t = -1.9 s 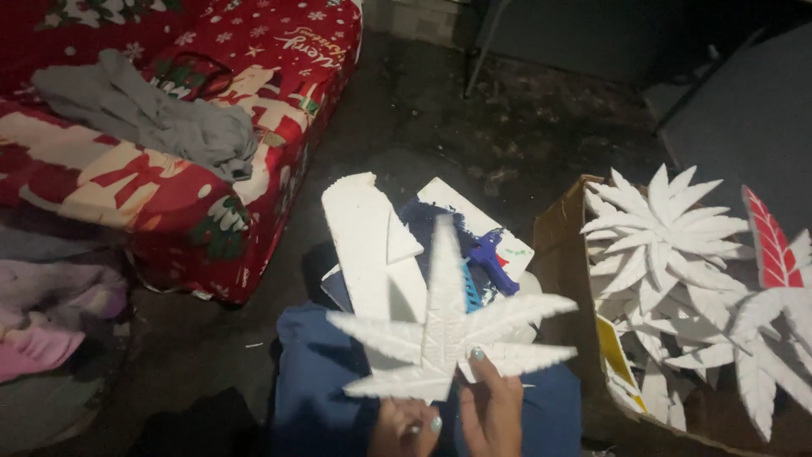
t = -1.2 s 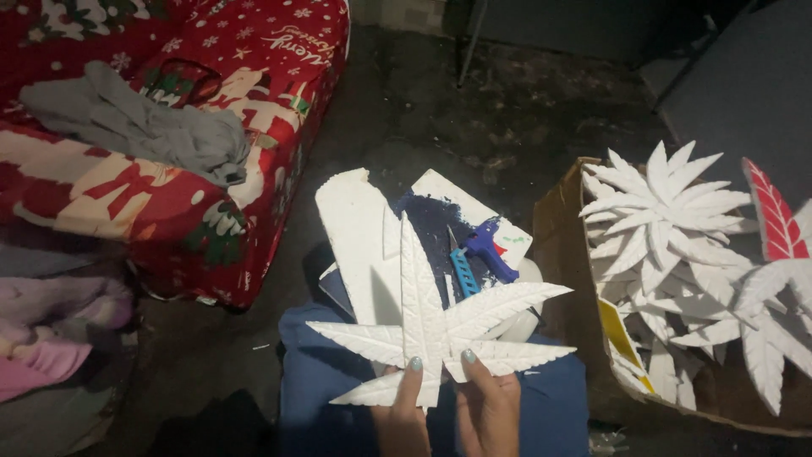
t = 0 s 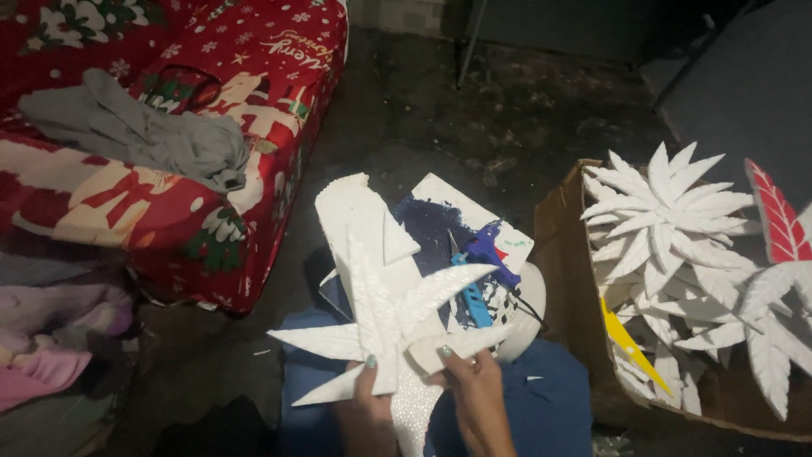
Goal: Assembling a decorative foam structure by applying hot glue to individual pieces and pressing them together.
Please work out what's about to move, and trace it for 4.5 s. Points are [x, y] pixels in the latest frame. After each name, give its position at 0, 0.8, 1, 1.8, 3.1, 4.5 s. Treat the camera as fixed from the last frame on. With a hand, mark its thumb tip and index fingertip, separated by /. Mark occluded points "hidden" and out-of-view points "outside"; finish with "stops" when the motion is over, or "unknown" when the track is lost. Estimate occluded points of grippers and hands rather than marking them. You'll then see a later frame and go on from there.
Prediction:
white foam leaf assembly: [378, 328] [348, 328] [355, 325] [373, 329] [378, 329] [381, 329]
white foam leaf: [454, 345] [435, 338] stops
blue hot glue gun: [490, 253] [481, 243] [505, 233] [469, 353] [460, 352] [551, 289]
left hand: [383, 370]/[378, 362] [353, 380]/[339, 365] [326, 364]/[347, 354] [382, 386]/[392, 357] [398, 371]/[379, 352] [387, 381]/[376, 355]
right hand: [441, 351]/[452, 343] [489, 264]/[499, 242] [510, 253]/[517, 242] [466, 367]/[463, 381] [462, 366]/[464, 381] [539, 304]/[554, 313]

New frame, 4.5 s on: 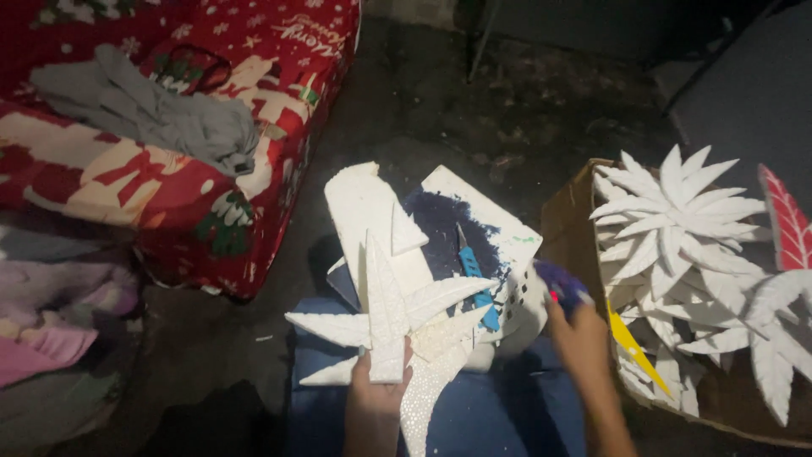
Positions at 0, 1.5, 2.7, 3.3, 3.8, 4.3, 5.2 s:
white foam leaf assembly: [387, 320] [389, 321] [395, 323] [417, 332] [430, 339] [439, 348] [434, 343]
white foam leaf: [447, 333] [447, 346] [467, 338] [496, 346] [511, 347] [528, 339] [518, 354]
blue hot glue gun: [562, 286] [508, 241] stops
left hand: [392, 371]/[381, 345] [394, 379]/[378, 353] [420, 364]/[415, 361] [413, 370]/[408, 355] [435, 393]/[428, 375] unknown
right hand: [548, 301]/[562, 310] [482, 352]/[462, 326] [514, 365]/[549, 347] [479, 351]/[493, 326] [467, 353]/[484, 328] [478, 356]/[491, 341] [483, 363]/[478, 353]

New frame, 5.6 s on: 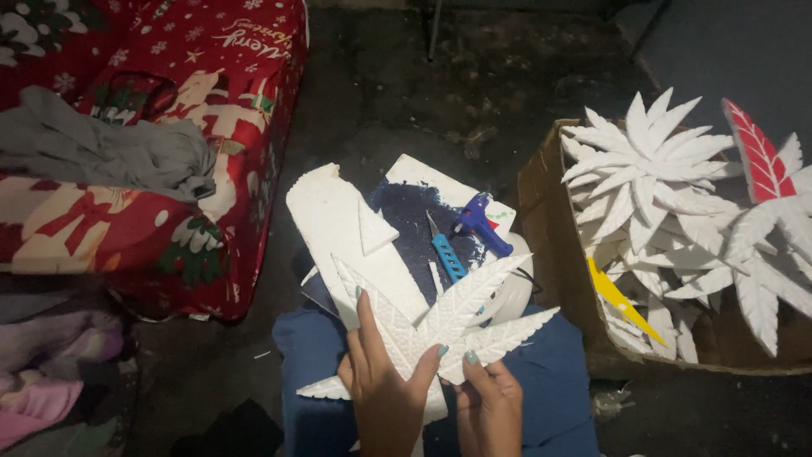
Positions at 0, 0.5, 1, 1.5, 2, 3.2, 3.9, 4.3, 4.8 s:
left hand: [440, 343]/[366, 297] [435, 349]/[361, 295] [418, 356]/[373, 300] [417, 354]/[373, 301] [401, 366]/[367, 302] [430, 358]/[352, 307] [429, 361]/[354, 307] [434, 355]/[350, 308] [432, 358]/[346, 305]
right hand: [463, 354]/[463, 337] [464, 355]/[463, 331] [448, 362]/[453, 332] [445, 361]/[452, 332] [440, 362]/[446, 333] [455, 362]/[456, 366] [453, 364]/[461, 376] [449, 365]/[449, 369] [450, 365]/[445, 355]

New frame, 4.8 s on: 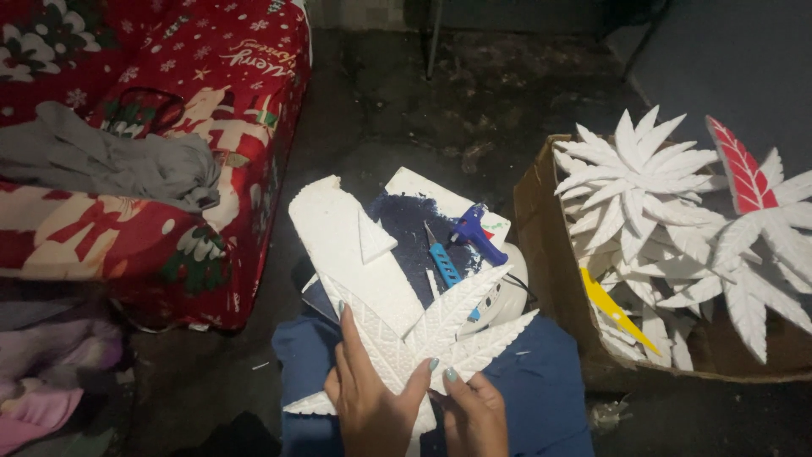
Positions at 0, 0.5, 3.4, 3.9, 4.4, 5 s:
white foam leaf assembly: [398, 357] [416, 366] hidden hidden [419, 339] [427, 344]
white foam leaf: [485, 348] [499, 358] hidden hidden [496, 325] [512, 328]
white foam leaf: hidden hidden hidden [627, 324] [507, 347] [528, 361]
left hand: [430, 364]/[346, 311] [347, 367]/[297, 312] unknown
right hand: [447, 372]/[442, 363] [470, 364]/[471, 362] [572, 305]/[588, 312] [651, 368]/[660, 359] [466, 367]/[464, 356] [480, 371]/[486, 344]

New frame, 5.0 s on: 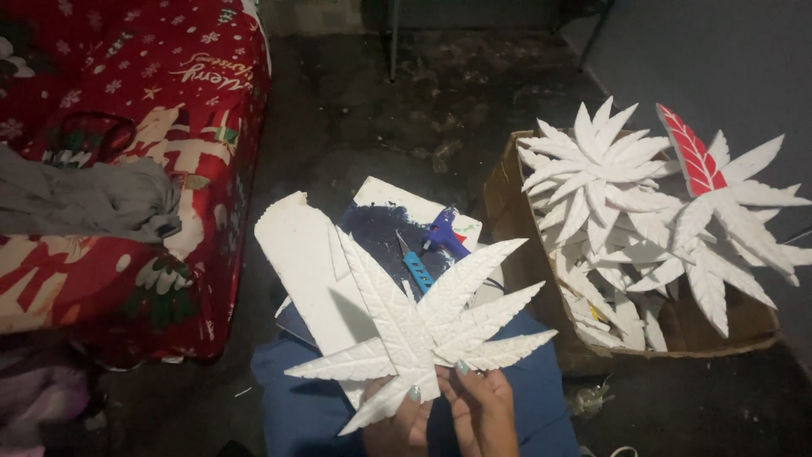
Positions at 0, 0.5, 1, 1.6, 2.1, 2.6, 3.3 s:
white foam leaf assembly: [406, 345] [416, 345] [408, 373] [397, 377] [401, 371] [393, 384] [385, 393]
white foam leaf: [487, 320] [496, 315] [463, 320] [447, 329] [451, 322] [435, 328] [420, 331]
white foam leaf: [504, 352] [511, 350] [495, 337] [490, 349] [490, 351] [476, 351] [468, 342]
left hand: [418, 392]/[401, 383] [447, 413]/[448, 404] [373, 408]/[337, 369] [410, 394]/[375, 349] [410, 390]/[377, 347] [336, 418]/[337, 418] [390, 397]/[370, 384]
right hand: [459, 366]/[463, 339] [465, 354]/[471, 339] [458, 363]/[462, 338] [459, 373]/[451, 365] [448, 366]/[452, 353] [439, 367]/[439, 361] [437, 370]/[438, 372]

